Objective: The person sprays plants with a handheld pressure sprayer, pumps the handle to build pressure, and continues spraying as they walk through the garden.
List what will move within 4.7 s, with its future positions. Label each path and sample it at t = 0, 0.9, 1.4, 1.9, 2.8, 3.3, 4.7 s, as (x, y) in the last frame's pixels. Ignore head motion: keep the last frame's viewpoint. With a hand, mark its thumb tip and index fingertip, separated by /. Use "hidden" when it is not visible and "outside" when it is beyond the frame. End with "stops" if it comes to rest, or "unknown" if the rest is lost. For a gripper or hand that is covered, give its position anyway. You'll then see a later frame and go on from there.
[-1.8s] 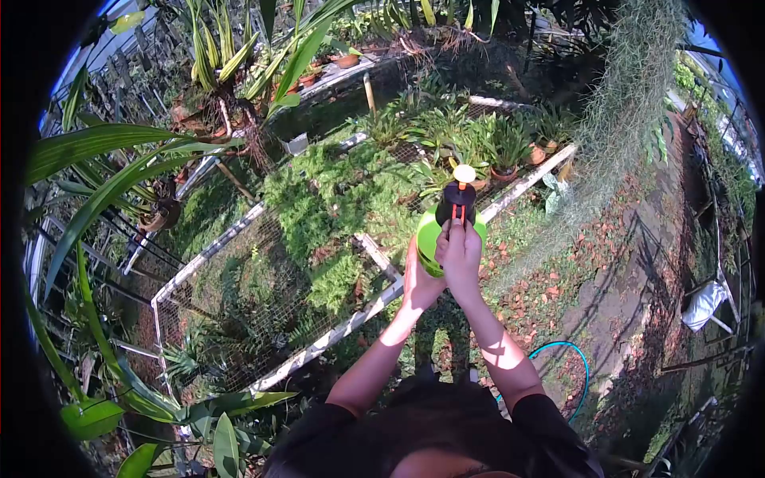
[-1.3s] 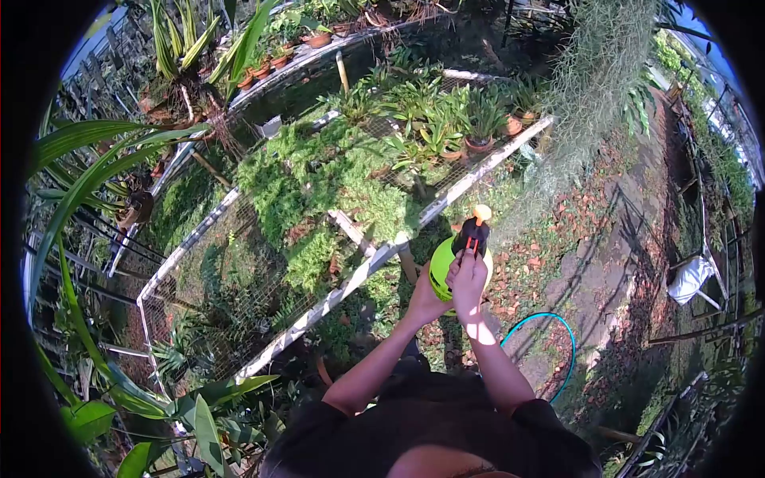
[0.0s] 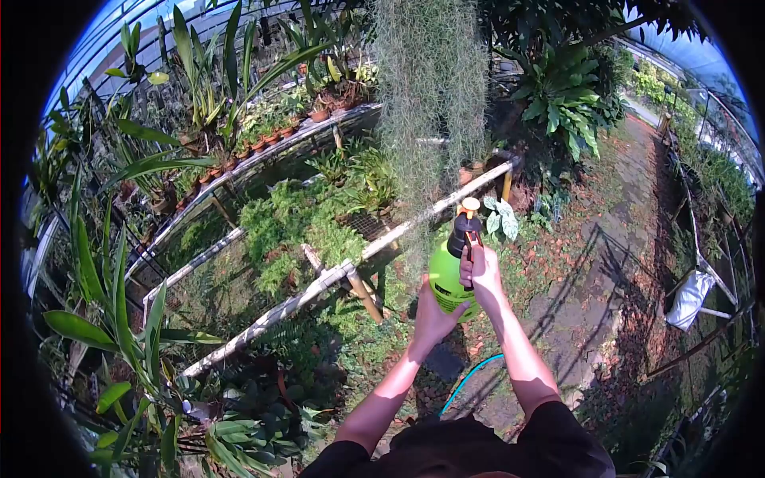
lime green pump sprayer: (455, 265) (549, 159) (580, 134) (580, 156) (588, 134) (591, 129) (509, 179)
left hand: (467, 303)/(442, 271) (544, 209)/(501, 160) (572, 174)/(541, 128) (581, 190)/(551, 159) (589, 162)/(574, 156) (596, 155)/(573, 145) (515, 218)/(465, 192)
right hand: (473, 239)/(464, 254) (587, 125)/(576, 139) (608, 104)/(601, 111) (585, 115)/(577, 126) (558, 122)/(558, 131) (554, 113)/(556, 123) (521, 156)/(514, 170)

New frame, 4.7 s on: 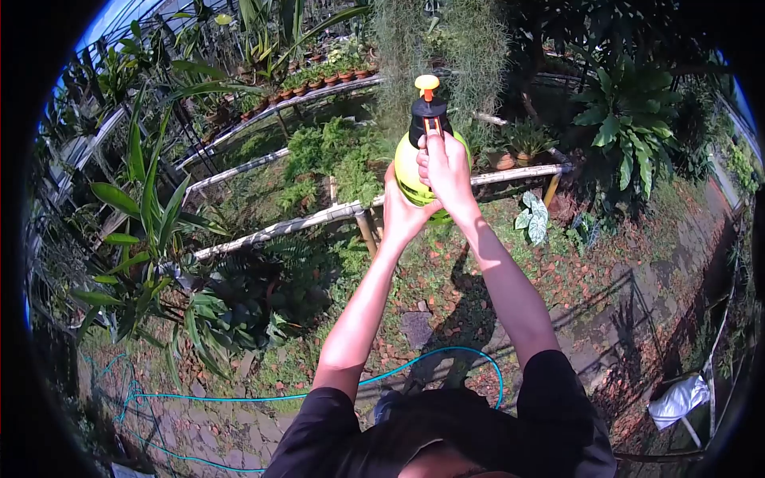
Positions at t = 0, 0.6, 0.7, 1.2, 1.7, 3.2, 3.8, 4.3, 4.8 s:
lime green pump sprayer: (430, 155) (392, 199) (395, 231) (391, 306) (428, 287) (550, 238) (545, 205) (550, 199) (523, 173)
left hand: (442, 199)/(395, 159) (411, 238)/(369, 196) (409, 264)/(374, 226) (398, 336)/(380, 305) (429, 321)/(413, 281) (548, 260)/(532, 239) (546, 222)/(529, 211) (552, 216)/(537, 210) (528, 177)/(529, 185)
right hand: (430, 132)/(420, 144) (391, 172)/(383, 184) (390, 203)/(382, 214) (389, 286)/(382, 296) (446, 270)/(435, 278) (562, 223)/(558, 229) (554, 190)/(551, 195) (554, 185)/(552, 191) (526, 173)/(522, 176)

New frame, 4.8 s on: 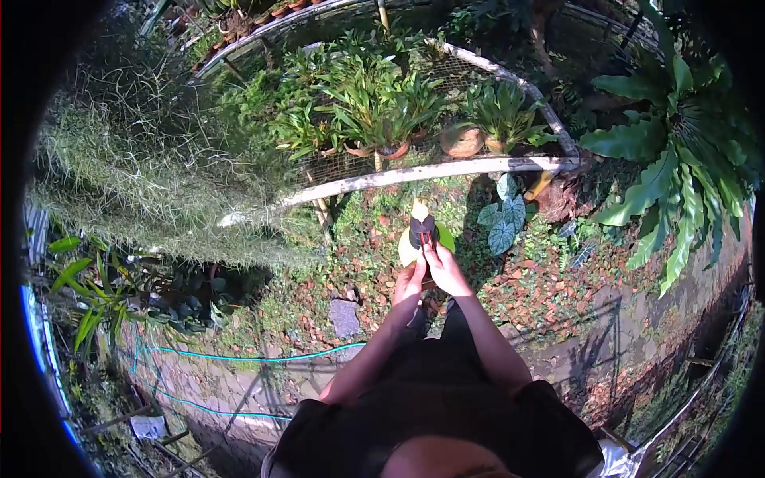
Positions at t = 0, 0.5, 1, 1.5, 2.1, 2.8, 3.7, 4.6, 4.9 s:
lime green pump sprayer: (423, 243) (405, 222) (411, 225) (400, 242) (370, 269) (396, 254) (487, 279) (300, 467) outside
left hand: (421, 261)/(432, 261) (410, 229)/(416, 224) (419, 229)/(416, 220) (406, 248)/(411, 244) (381, 275)/(387, 270) (420, 264)/(424, 265) (501, 275)/(500, 276) (318, 407)/(325, 400) (267, 460)/(263, 445)
right hand: (426, 246)/(421, 247) (418, 234)/(417, 223) (423, 180)/(427, 178) (366, 187)/(379, 195) (325, 215)/(352, 229) (422, 184)/(429, 194) (544, 210)/(544, 208) outside outside

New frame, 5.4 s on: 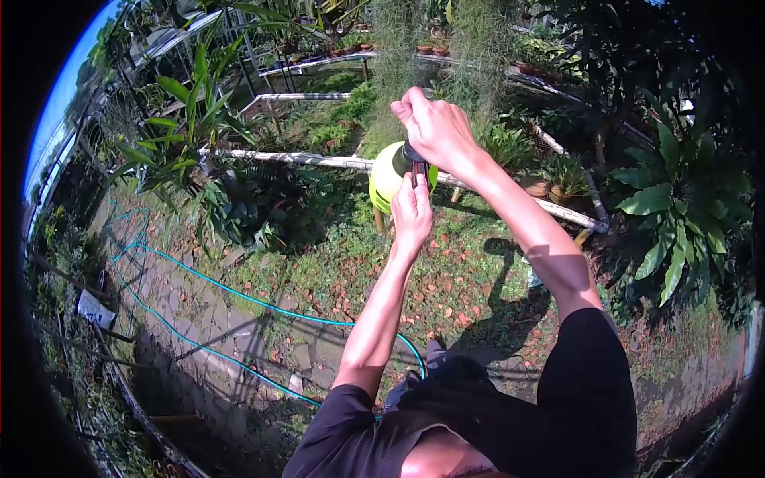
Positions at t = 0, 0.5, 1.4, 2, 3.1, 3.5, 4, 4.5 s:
lime green pump sprayer: (400, 174) (352, 170) (283, 151) (255, 170) (290, 163) (246, 153) (211, 135) (202, 126)
left hand: (420, 178)/(422, 182) (373, 179)/(374, 181) (311, 160)/(316, 164) (276, 185)/(281, 188) (300, 175)/(305, 181) (257, 163)/(265, 165) (221, 136)/(225, 139) (218, 133)/(221, 137)
right hand: (395, 104)/(414, 111) (358, 97)/(372, 102) (265, 84)/(286, 87) (240, 136)/(255, 138) (294, 132)/(306, 137) (244, 123)/(254, 125) (208, 106)/(214, 105) (194, 92)/(201, 86)

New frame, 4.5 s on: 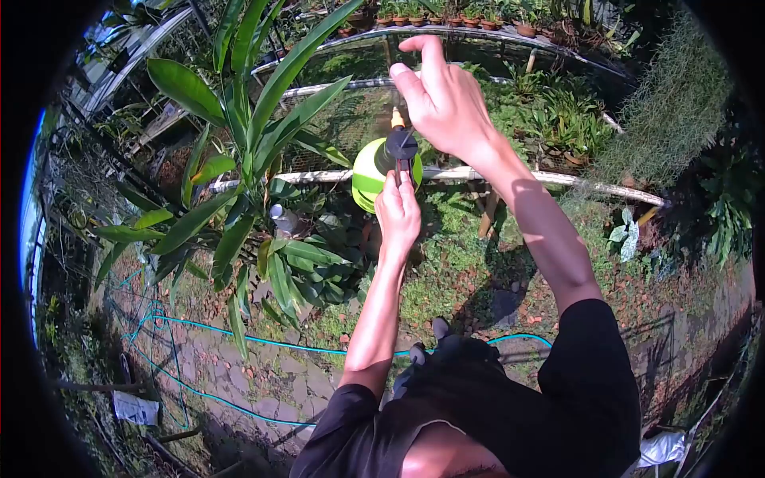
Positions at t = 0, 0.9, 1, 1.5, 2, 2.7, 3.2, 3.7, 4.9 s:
lime green pump sprayer: (387, 167) (419, 190) (404, 200) (339, 295) (288, 363) (239, 348) (172, 344) (91, 328) (115, 330)
left hand: (405, 175)/(409, 182) (425, 196)/(427, 203) (422, 197)/(423, 201) (342, 304)/(349, 304) (290, 372)/(297, 373) (237, 360)/(244, 365) (161, 355)/(172, 363) (82, 337)/(93, 335) (109, 335)/(114, 340)
right hand: (397, 69)/(411, 54) (420, 120)/(428, 114) (411, 147)/(415, 141) (355, 252)/(349, 236) (320, 352)/(324, 353) (381, 376)/(382, 383) (308, 327)/(311, 329) (295, 375)/(298, 376) (237, 349)/(241, 351)

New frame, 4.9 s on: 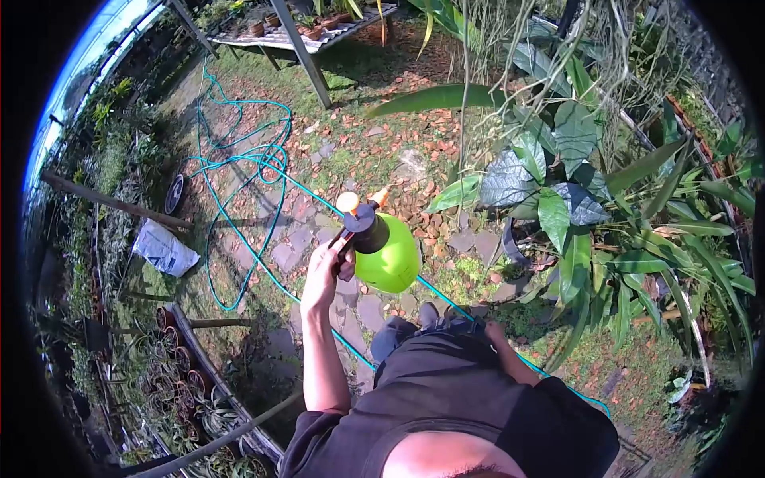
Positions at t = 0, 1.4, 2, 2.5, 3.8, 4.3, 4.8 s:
lime green pump sprayer: (379, 245) (223, 122) (191, 117) (176, 129) (172, 96) (165, 90) (165, 79)
left hand: (337, 240)/(348, 260) (202, 131)/(219, 129) (180, 123)/(190, 121) (170, 132)/(174, 135) (171, 92)/(173, 95) (164, 88)/(168, 89) (164, 76)/(167, 77)
right hand: (481, 325)/(482, 328) (362, 204)/(363, 207) (295, 138)/(297, 142) (279, 141)/(282, 143) (172, 96)/(175, 97) (166, 90)/(167, 90) (166, 78)/(167, 79)

